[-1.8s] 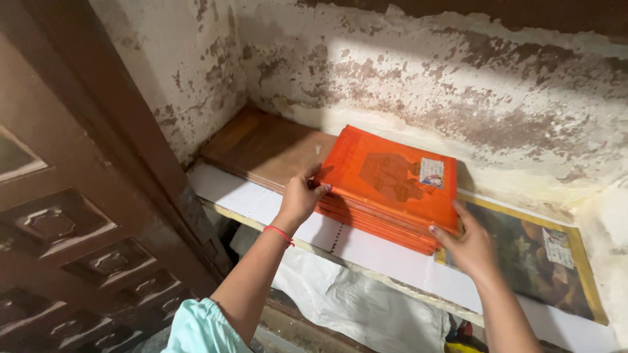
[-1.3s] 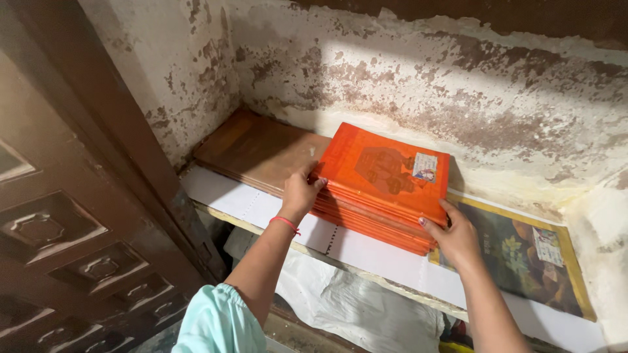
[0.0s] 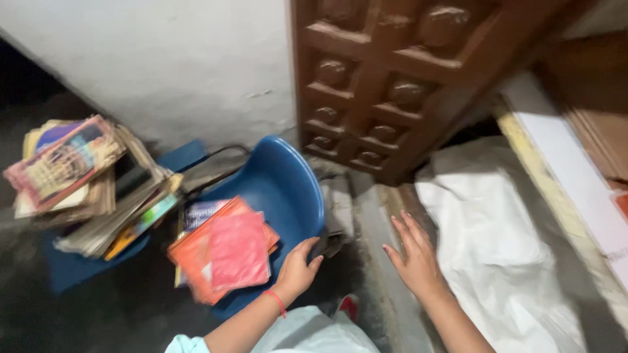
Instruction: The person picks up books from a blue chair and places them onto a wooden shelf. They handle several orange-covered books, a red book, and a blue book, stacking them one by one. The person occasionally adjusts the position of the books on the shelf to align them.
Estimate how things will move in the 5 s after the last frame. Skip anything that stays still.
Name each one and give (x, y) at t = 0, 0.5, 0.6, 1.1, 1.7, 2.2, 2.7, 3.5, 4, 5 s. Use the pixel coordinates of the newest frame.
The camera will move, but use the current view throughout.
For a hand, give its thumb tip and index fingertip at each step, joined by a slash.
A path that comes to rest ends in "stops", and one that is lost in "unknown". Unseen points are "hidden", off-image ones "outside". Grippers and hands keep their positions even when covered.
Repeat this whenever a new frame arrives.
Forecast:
red book: (238, 250) (238, 250) (238, 250) (238, 250) (245, 248) (246, 242) (247, 234) (287, 230) (375, 231) outside
left hand: (320, 257)/(316, 238) (220, 307)/(212, 300) (215, 310)/(207, 303) (218, 288)/(211, 282) (221, 273)/(220, 279) (225, 267)/(212, 273) (227, 251)/(227, 252) (255, 257)/(260, 238) (331, 265)/(340, 233) outside
right hand: (386, 248)/(394, 218) (279, 275)/(273, 248) (270, 278)/(263, 251) (250, 288)/(245, 263) (250, 285)/(248, 262) (248, 286)/(247, 260) (249, 275)/(254, 255) (311, 268)/(317, 244) (428, 313)/(438, 280) outside

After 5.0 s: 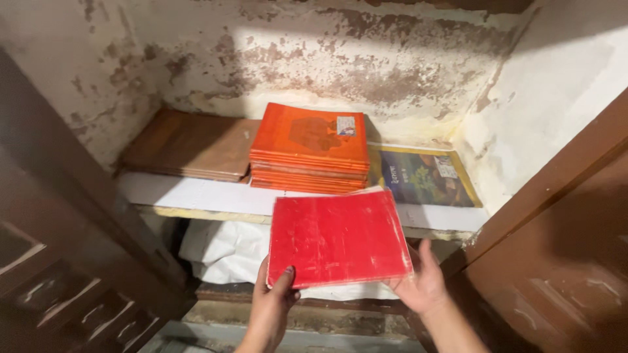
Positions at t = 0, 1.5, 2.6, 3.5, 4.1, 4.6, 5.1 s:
red book: (339, 238) (428, 150) hidden hidden hidden hidden hidden
left hand: (289, 269)/(281, 251) (262, 266)/(262, 257) (216, 348)/(219, 336) outside outside outside outside
right hand: (420, 243)/(385, 237) (441, 170)/(434, 165) (384, 200)/(379, 198) outside outside outside outside

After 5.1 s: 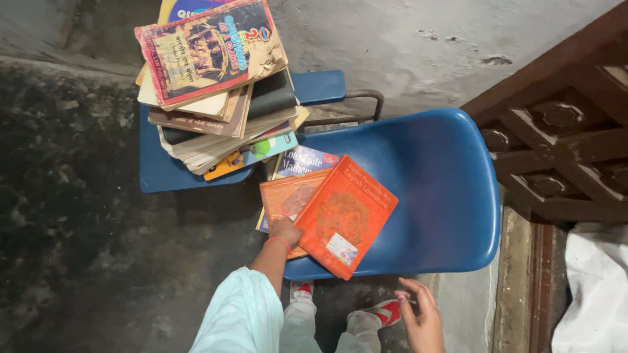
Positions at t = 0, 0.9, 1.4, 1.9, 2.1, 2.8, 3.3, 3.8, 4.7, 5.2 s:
orange-covered English Literature book: (344, 217) (422, 280) outside outside outside outside outside outside outside outside
left hand: (302, 232)/(290, 222) (418, 303)/(420, 279) outside/(621, 335) outside outside outside outside outside outside outside
right hand: (401, 297)/(402, 282) (456, 322)/(432, 299) outside outside outside outside outside outside outside outside

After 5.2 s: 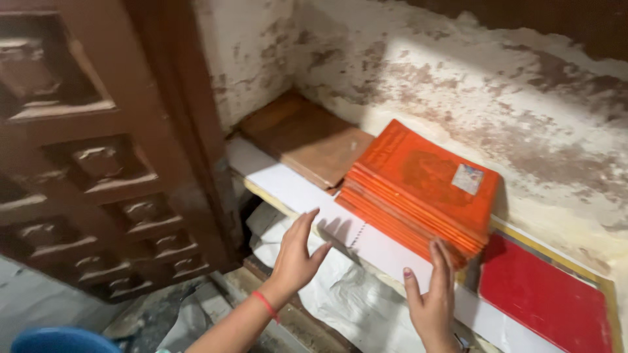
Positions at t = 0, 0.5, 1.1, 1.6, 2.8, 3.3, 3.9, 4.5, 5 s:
left hand: (328, 246)/(316, 209) outside outside outside outside outside outside outside outside
right hand: (408, 270)/(432, 243) (251, 347)/(251, 314) outside outside outside outside outside outside outside

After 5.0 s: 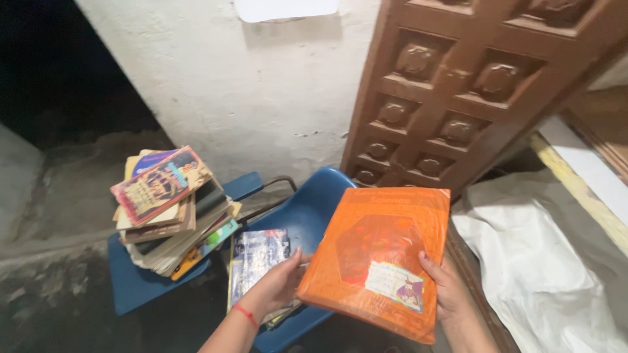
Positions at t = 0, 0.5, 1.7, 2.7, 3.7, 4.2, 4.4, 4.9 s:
orange-covered Science book: (381, 257) (456, 275) outside outside outside outside stops
left hand: (303, 254)/(323, 262) (408, 249)/(421, 250) outside outside outside outside outside (529, 264)/(529, 239)
right hand: (423, 255)/(410, 243) (548, 284)/(491, 267) outside outside outside outside outside outside

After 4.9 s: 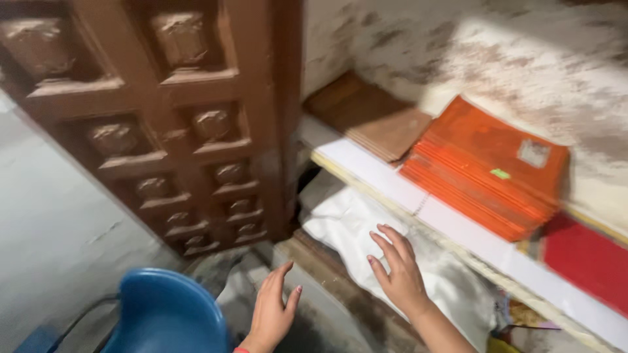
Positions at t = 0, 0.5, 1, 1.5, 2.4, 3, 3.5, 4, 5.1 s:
blue Composite Mathematics book: hidden outside outside outside outside outside outside (196, 314) (400, 155)
left hand: (298, 288)/(289, 262) outside outside outside outside outside outside outside (382, 190)/(361, 163)
right hand: (370, 257)/(372, 234) outside/(219, 329) outside outside outside outside outside (247, 343)/(251, 320) (457, 167)/(454, 158)

